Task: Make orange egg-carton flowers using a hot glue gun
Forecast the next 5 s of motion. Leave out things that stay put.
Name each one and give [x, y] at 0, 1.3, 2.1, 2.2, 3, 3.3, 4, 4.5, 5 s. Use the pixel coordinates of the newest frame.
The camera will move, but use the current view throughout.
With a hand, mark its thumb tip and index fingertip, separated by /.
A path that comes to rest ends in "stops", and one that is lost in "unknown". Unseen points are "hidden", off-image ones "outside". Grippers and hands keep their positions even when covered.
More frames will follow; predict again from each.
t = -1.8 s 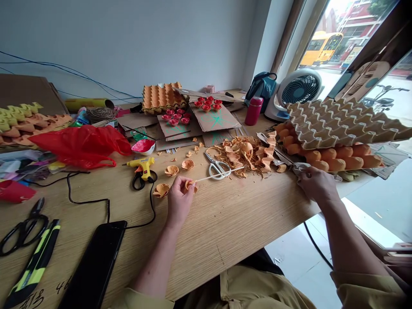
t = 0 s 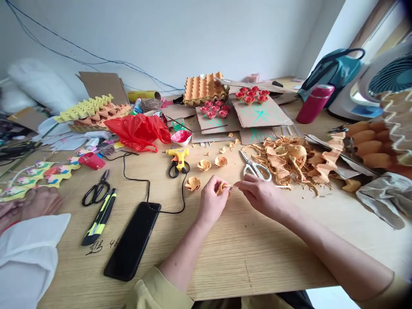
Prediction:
thin wooden stick: [234, 185] [248, 183] [246, 187] [246, 186] [301, 186] [308, 189] [324, 223] [283, 188] [265, 209]
orange egg-carton flower piece: [223, 188] [241, 192] [241, 198] [241, 197] [209, 170] [206, 169] [252, 200] [228, 190] [197, 175]
white-handled scissors: [254, 167] [254, 167] [254, 167] [254, 167] [251, 167] [253, 167] [252, 181] [227, 160] [189, 146]
left hand: [228, 187]/[226, 189] [251, 200]/[240, 183] [242, 191]/[241, 186] [244, 192]/[241, 188] [205, 169]/[200, 166] [202, 168]/[198, 165] [248, 195]/[248, 191] [226, 185]/[226, 180] [191, 172]/[191, 167]
right hand: [241, 187]/[236, 191] [246, 186]/[252, 193] [245, 189]/[248, 194] [243, 189]/[245, 192] [250, 175]/[259, 173] [256, 173]/[263, 175] [258, 194]/[268, 200] [276, 191]/[267, 187] [286, 216]/[288, 222]

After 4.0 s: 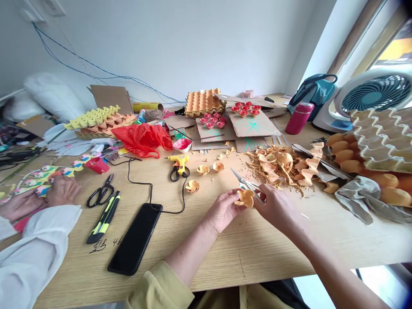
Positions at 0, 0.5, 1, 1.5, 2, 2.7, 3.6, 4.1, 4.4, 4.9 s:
thin wooden stick: [303, 215] [269, 186] [258, 209] [213, 193] [240, 190] [257, 177] [262, 180] stops
orange egg-carton flower piece: [245, 198] [224, 188] [198, 175] [199, 177] [204, 177] [221, 185] [241, 201] [237, 196] [237, 195] [241, 198]
white-handled scissors: [246, 184] [223, 163] [193, 151] [191, 152] [199, 152] [220, 161] [236, 177] [252, 174] [253, 177] [258, 178]
left hand: [241, 193]/[242, 192] [222, 184]/[222, 180] [193, 172]/[193, 168] [193, 171]/[194, 168] [199, 174]/[199, 170] [216, 181]/[217, 178] [237, 196]/[239, 193] [237, 191]/[236, 190] [237, 191]/[236, 189] [241, 195]/[237, 192]
right hand: [252, 195]/[260, 201] [265, 191]/[258, 188] [277, 215]/[279, 221] [222, 202]/[224, 197] [254, 203]/[254, 206] [266, 188]/[265, 191] [239, 189]/[243, 195] [253, 182]/[255, 183] [259, 183]/[260, 182] [242, 191]/[242, 196]

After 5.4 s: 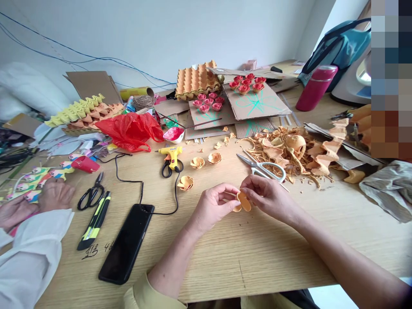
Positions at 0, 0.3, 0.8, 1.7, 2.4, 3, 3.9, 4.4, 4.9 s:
orange egg-carton flower piece: [243, 201] [238, 200] [228, 200] [227, 205] [227, 204] [227, 205] [228, 206] [226, 207] [230, 209]
left hand: [242, 204]/[239, 195] [237, 205]/[235, 197] [229, 201]/[226, 198] [224, 210]/[227, 208] [224, 209]/[227, 208] [224, 209]/[228, 210] [226, 212]/[228, 212] [225, 212]/[227, 213] [230, 213]/[230, 210]
right hand: [243, 190]/[242, 195] [242, 188]/[238, 191] [239, 201]/[230, 199] [234, 207]/[228, 206] [231, 206]/[226, 207] [232, 206]/[228, 208] [232, 206]/[232, 211] [234, 204]/[230, 209] [164, 160]/[169, 154]

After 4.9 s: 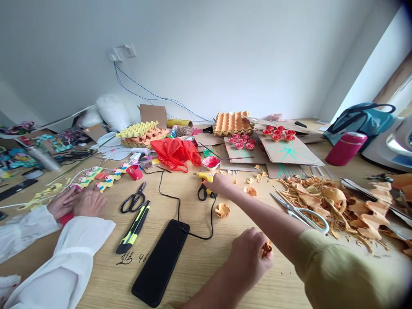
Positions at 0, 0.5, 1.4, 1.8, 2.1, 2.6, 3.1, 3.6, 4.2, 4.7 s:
orange egg-carton flower piece: [266, 249] [262, 248] [302, 296] [263, 231] [274, 248] [267, 229] [260, 221] [256, 220] [257, 225] [258, 236]
yellow hot glue gun: [207, 178] [204, 171] [302, 200] [310, 191] [321, 188] [327, 184] [304, 222] [298, 229] [300, 225] [299, 231]
left hand: [266, 255]/[266, 251] [265, 249]/[264, 248] outside/[295, 296] [262, 239]/[261, 236] [270, 254]/[271, 254] [266, 233]/[266, 231] [257, 228]/[261, 224] [252, 227]/[256, 223] [252, 234]/[257, 233] [253, 244]/[260, 244]
right hand: [206, 182]/[209, 178] [202, 179]/[205, 177] [305, 207]/[297, 213] [307, 202]/[298, 202] [318, 200]/[314, 196] [321, 196]/[317, 194] [312, 230]/[298, 236] [306, 235]/[298, 245] [306, 232]/[298, 242] unknown

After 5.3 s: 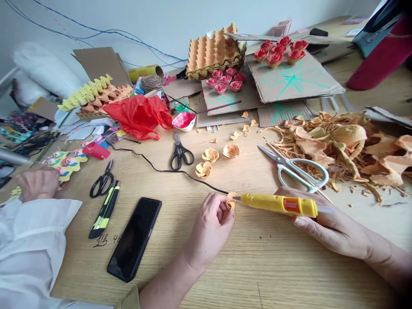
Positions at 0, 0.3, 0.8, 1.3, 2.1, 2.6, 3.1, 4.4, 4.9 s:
orange egg-carton flower piece: [230, 202] [235, 202] [235, 201] [234, 201] [234, 201] [231, 202] [240, 213] [249, 229] [251, 226]
yellow hot glue gun: [281, 204] [280, 207] [280, 214] [280, 220] [279, 227] [283, 199] [269, 169] [247, 167] [247, 167]
left hand: [226, 210]/[231, 207] [230, 211]/[236, 204] [229, 209]/[235, 201] [229, 208]/[235, 200] [228, 208]/[235, 201] [223, 210]/[231, 203] [228, 220]/[236, 219] [240, 235]/[247, 235] [243, 232]/[249, 233]
right hand: [294, 221]/[284, 220] [291, 223]/[283, 221] [290, 230]/[277, 223] [292, 233]/[280, 228] [296, 238]/[280, 224] [290, 213]/[279, 211] [271, 177]/[272, 175] [258, 225]/[255, 230] [263, 224]/[254, 225]

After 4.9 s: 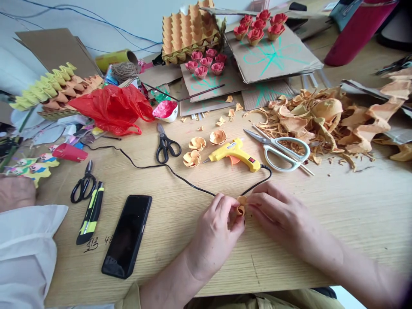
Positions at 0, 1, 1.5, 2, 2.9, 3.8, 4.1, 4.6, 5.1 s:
left hand: [234, 213]/[240, 213] [237, 214]/[242, 216] [235, 213]/[245, 206] [234, 213]/[243, 210] [233, 214]/[240, 216] stops
right hand: [252, 203]/[244, 205] [249, 213]/[249, 217] [249, 213]/[249, 216] [249, 213]/[251, 219] [248, 212]/[248, 218] stops

